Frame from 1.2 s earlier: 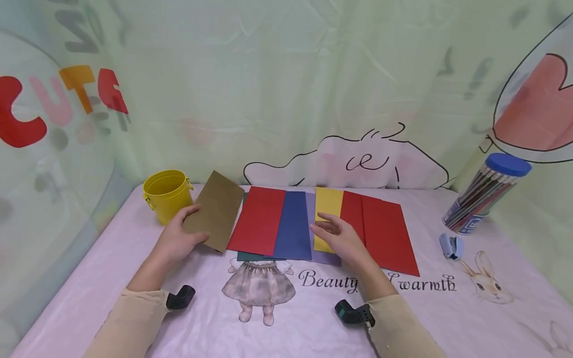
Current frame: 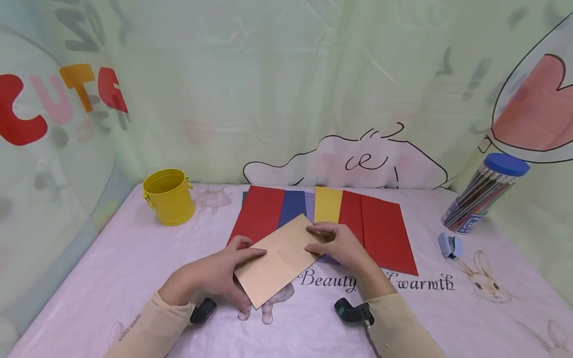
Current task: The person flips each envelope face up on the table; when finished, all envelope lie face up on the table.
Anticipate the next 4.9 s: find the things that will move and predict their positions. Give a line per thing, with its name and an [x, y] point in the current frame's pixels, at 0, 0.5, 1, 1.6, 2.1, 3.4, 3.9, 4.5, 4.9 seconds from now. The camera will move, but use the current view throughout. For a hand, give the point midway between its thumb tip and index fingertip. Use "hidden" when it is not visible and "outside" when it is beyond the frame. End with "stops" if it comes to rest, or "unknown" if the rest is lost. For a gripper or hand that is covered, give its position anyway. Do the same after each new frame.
gold envelope: [278, 260] [281, 253] [271, 236] [275, 236] [271, 244] [263, 292] stops
left hand: [273, 276] [268, 270] [255, 238] [253, 225] [248, 235] [237, 274] [244, 258] [250, 231] [256, 229]
right hand: [320, 236] [321, 234] [325, 224] [325, 219] [318, 228] [313, 274] [312, 270] [322, 239] [321, 240]

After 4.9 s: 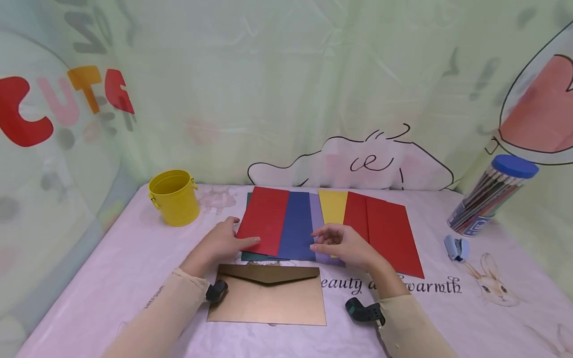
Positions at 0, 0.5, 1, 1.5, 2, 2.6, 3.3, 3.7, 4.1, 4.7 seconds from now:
red envelope: [263, 221] [266, 224] [271, 216] [282, 215] [293, 232] [293, 239] [291, 220] [289, 220] [286, 224] [283, 242]
left hand: [260, 230] [260, 233] [263, 222] [271, 218] [277, 234] [280, 250] [273, 228] [264, 209] [263, 210] [261, 227]
right hand: [326, 242] [326, 242] [326, 242] [333, 219] [334, 221] [333, 227] [336, 218] [341, 211] [338, 212] [334, 225]

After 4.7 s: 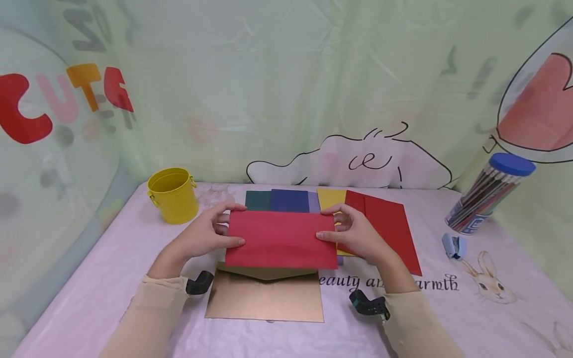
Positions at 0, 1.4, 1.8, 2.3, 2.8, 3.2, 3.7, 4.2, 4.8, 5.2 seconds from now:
red envelope: [281, 239] [269, 291] stops
dark green envelope: [259, 202] [259, 202] [259, 202] [259, 202] [259, 202] [255, 224] [253, 224] [251, 224] [249, 220] [251, 214]
left hand: [259, 225] [255, 272] [254, 272] [254, 272] [261, 240] [266, 239] [262, 239] [254, 235] [255, 229] [251, 218]
right hand: [332, 223] [321, 271] [320, 272] [320, 271] [321, 252] [330, 230] [328, 235] [326, 239] stops

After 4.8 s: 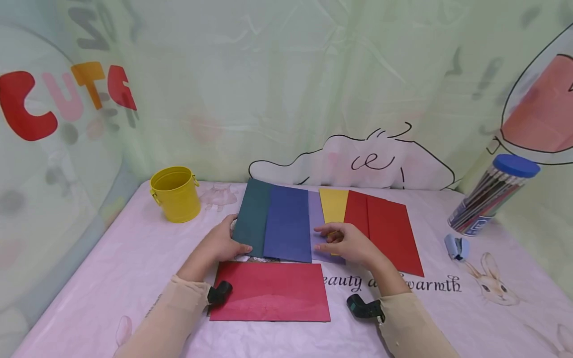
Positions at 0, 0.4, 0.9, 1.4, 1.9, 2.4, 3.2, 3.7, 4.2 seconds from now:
dark green envelope: [253, 219] [254, 213] [253, 201] [280, 225] [286, 234] [286, 235] [292, 231] [281, 212] [278, 224]
left hand: [257, 228] [253, 217] [250, 206] [266, 217] [269, 221] [267, 232] [267, 235] [256, 215] [258, 208]
right hand: [328, 239] [328, 240] [329, 239] [335, 222] [333, 233] [333, 232] [331, 235] [342, 212] [338, 212]

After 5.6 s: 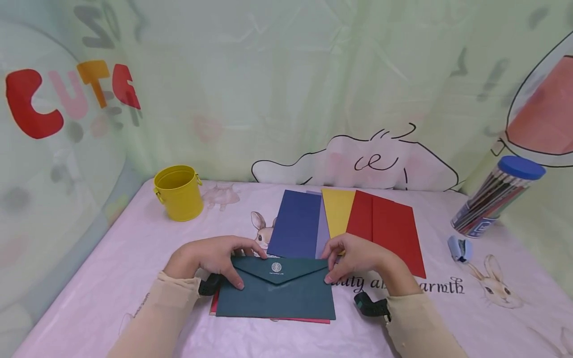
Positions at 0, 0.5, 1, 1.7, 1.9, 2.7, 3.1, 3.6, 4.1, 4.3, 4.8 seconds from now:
dark blue envelope: [295, 225] [295, 225] [295, 225] [295, 225] [295, 225] [296, 226] [298, 226] [300, 224] [288, 215] [293, 217] [294, 247]
left hand: [268, 272] [266, 276] [266, 276] [275, 262] [281, 244] [295, 234] [300, 233] [298, 231] [290, 220] [288, 224] [285, 244]
right hand: [337, 270] [336, 274] [335, 275] [333, 270] [332, 255] [336, 236] [337, 237] [337, 237] [337, 232] [343, 215] [339, 231]

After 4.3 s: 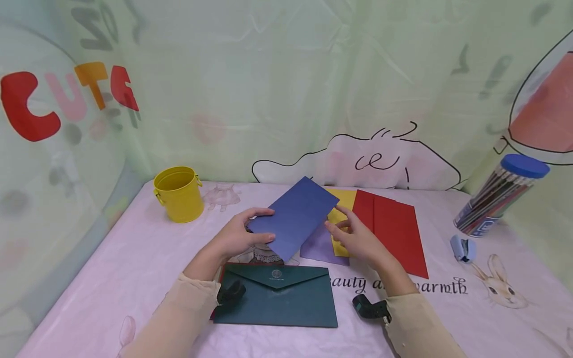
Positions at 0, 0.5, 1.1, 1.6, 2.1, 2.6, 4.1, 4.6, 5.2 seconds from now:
dark blue envelope: [294, 218] [295, 248] [297, 246] [297, 238] [295, 216] [290, 221] [278, 284] [276, 291] [276, 293]
left hand: [288, 225] [285, 245] [282, 250] [281, 241] [266, 223] [267, 210] [256, 264] [255, 270] [254, 273]
right hand: [344, 215] [340, 231] [340, 232] [340, 231] [344, 218] [348, 208] [334, 263] [331, 269] [330, 271]

